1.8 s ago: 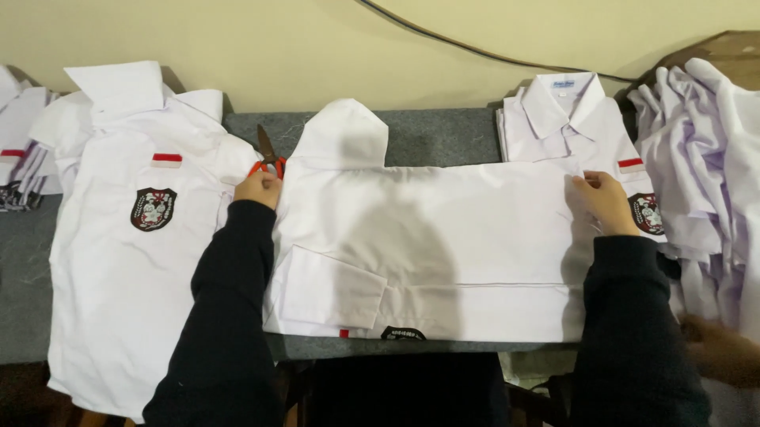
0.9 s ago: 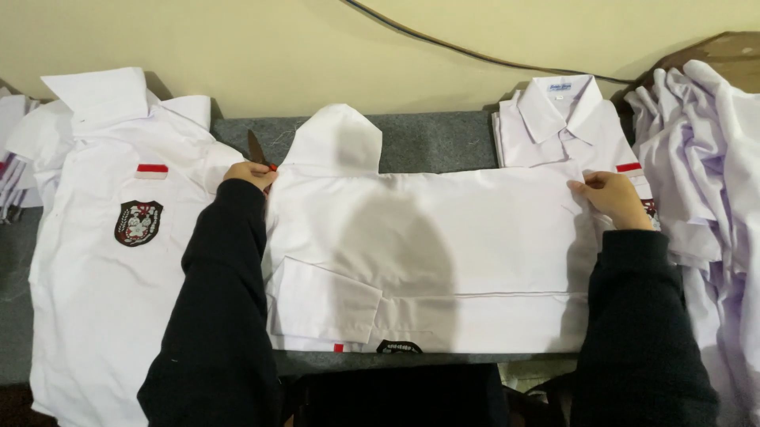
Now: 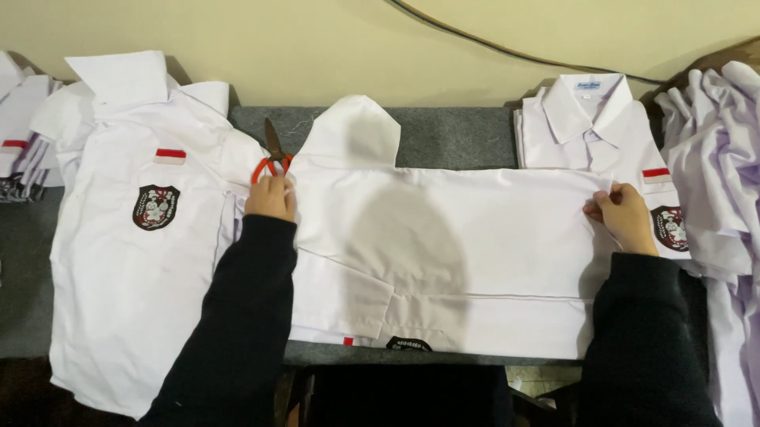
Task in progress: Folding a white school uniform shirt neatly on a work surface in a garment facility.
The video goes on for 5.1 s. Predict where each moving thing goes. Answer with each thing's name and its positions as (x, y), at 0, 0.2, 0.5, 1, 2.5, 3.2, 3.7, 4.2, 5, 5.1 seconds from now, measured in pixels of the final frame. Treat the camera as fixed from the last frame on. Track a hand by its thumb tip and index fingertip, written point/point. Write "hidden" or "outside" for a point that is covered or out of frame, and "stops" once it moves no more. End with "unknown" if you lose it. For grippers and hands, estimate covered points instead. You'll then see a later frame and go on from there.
white short-sleeved uniform shirt: (442, 256) (442, 257) (441, 257) (439, 257) (440, 257) (441, 256) (441, 258) (441, 271) stops
left hand: (286, 195)/(288, 191) (294, 218)/(287, 203) (288, 209)/(280, 194) (271, 220)/(267, 224) (273, 167)/(267, 179) (291, 165)/(293, 172) (278, 179)/(272, 184) (284, 224)/(269, 215) (281, 222)/(281, 213) (278, 219)/(277, 218)
right hand: (603, 192)/(603, 194) (603, 192)/(604, 191) (600, 192)/(602, 194) (599, 194)/(602, 192) (600, 192)/(601, 192) (601, 191)/(603, 200) (617, 210)/(620, 208) (613, 233)/(611, 229) (607, 246)/(617, 252) (615, 246)/(623, 255)

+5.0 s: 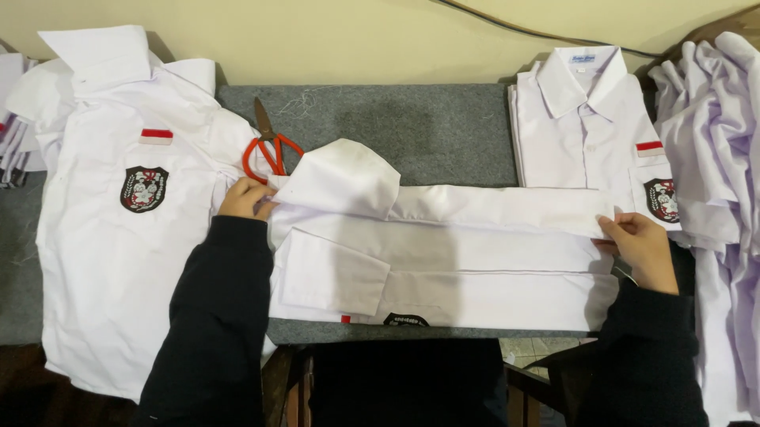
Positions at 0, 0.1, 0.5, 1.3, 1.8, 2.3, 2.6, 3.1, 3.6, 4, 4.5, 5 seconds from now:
white short-sleeved uniform shirt: (437, 253) (438, 253) (439, 254) (440, 254) (432, 259) (434, 258) (439, 274) (440, 281) (442, 279) (443, 277) stops
left hand: (273, 203)/(273, 194) (270, 200)/(269, 199) (275, 216)/(270, 211) (278, 196)/(267, 180) (206, 279)/(216, 308) (256, 301)/(256, 317) (252, 322)/(246, 342) (226, 303)/(219, 302) (270, 236)/(258, 229) (277, 228)/(270, 229) (271, 212)/(274, 204) (302, 217)/(277, 174)
right hand: (600, 219)/(609, 225) (608, 219)/(615, 228) (603, 230)/(610, 231) (597, 203)/(610, 216) (626, 286)/(636, 296) (608, 294)/(625, 303) (629, 310)/(647, 317) (624, 281)/(647, 277) (611, 228)/(615, 241) (603, 232)/(619, 253) (598, 233)/(628, 220) (398, 213)/(417, 194)

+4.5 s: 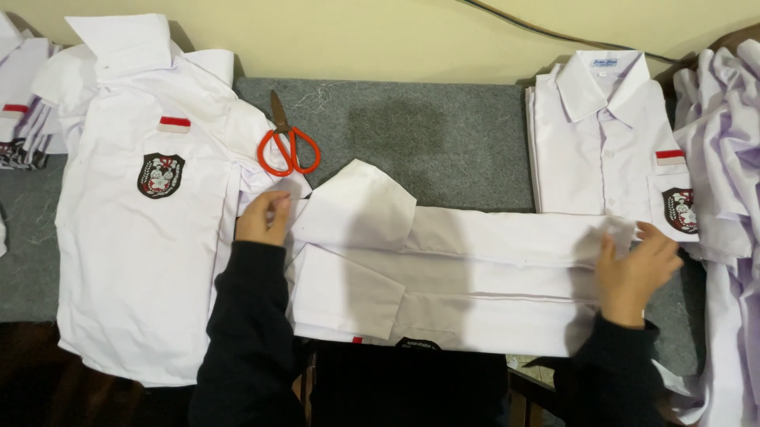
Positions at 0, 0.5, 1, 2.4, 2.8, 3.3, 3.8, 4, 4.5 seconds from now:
left hand: (284, 202)/(287, 195) (314, 209)/(291, 165) (271, 231)/(278, 228) (292, 234)/(292, 216) (295, 223)/(280, 206) (310, 228)/(302, 230) (288, 216)/(286, 220) (256, 198)/(260, 200) (240, 66)/(243, 71)
right hand: (610, 238)/(643, 227) (410, 209)/(429, 191) (410, 306)/(398, 300) (482, 274)/(482, 248) (504, 259)/(509, 232) stops

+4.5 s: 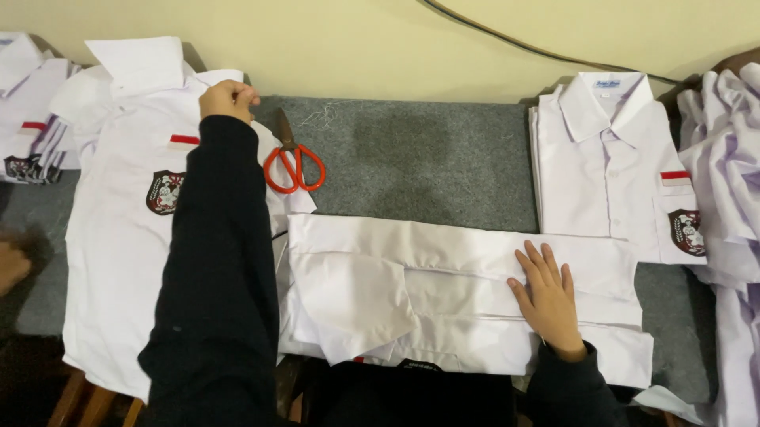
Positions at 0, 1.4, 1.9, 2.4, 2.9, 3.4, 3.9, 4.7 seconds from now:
left hand: (251, 90)/(254, 95) (346, 261)/(342, 231) (339, 249)/(318, 222) (297, 210)/(283, 222) (300, 218)/(287, 223) (290, 217)/(284, 223) (287, 210)/(282, 218) (289, 219)/(284, 221)
right hand: (510, 280)/(516, 253) (491, 278)/(503, 250) (447, 281)/(447, 249) stops

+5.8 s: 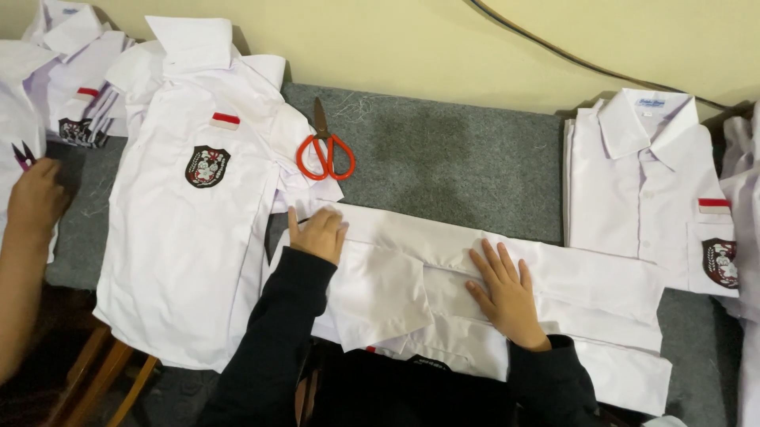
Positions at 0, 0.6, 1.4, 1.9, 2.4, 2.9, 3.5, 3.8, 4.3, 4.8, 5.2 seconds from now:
left hand: (344, 227)/(339, 217) (339, 238)/(328, 213) (375, 247)/(359, 211) (374, 246)/(358, 212) (352, 230)/(350, 207) (362, 247)/(355, 215) (360, 247)/(352, 215) (361, 247)/(354, 215) (360, 250)/(353, 216) (391, 297)/(386, 254) (370, 272)/(362, 238)
right hand: (469, 284)/(470, 252) (469, 284)/(468, 252) (437, 262)/(440, 228) (588, 280)/(604, 250) (605, 271)/(625, 246) (472, 281)/(482, 244) (635, 303)/(653, 280) (545, 285)/(581, 248) (600, 302)/(625, 279) (435, 371)/(455, 313) (549, 358)/(571, 317)

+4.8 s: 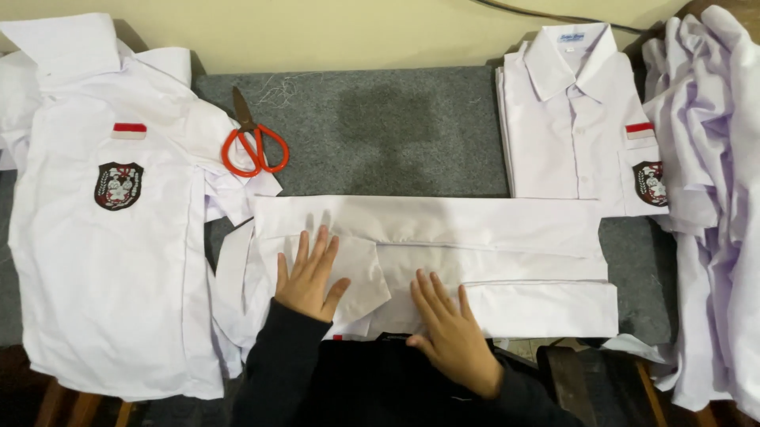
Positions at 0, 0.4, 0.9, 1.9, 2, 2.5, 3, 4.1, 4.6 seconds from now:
left hand: (347, 280)/(334, 239) (324, 259)/(310, 227) (308, 260)/(300, 226) (287, 298)/(289, 291) (282, 294)/(287, 288) (281, 230)/(277, 232) (279, 217)/(277, 225) (291, 216)/(287, 200) (332, 237)/(303, 206)
right hand: (402, 343)/(412, 282) (509, 305)/(523, 263) (572, 290)/(589, 258) (382, 285)/(362, 273) (383, 278)/(361, 269) (362, 214)/(368, 221) (359, 209)/(372, 221) (336, 215)/(343, 188) (332, 242)/(335, 205)

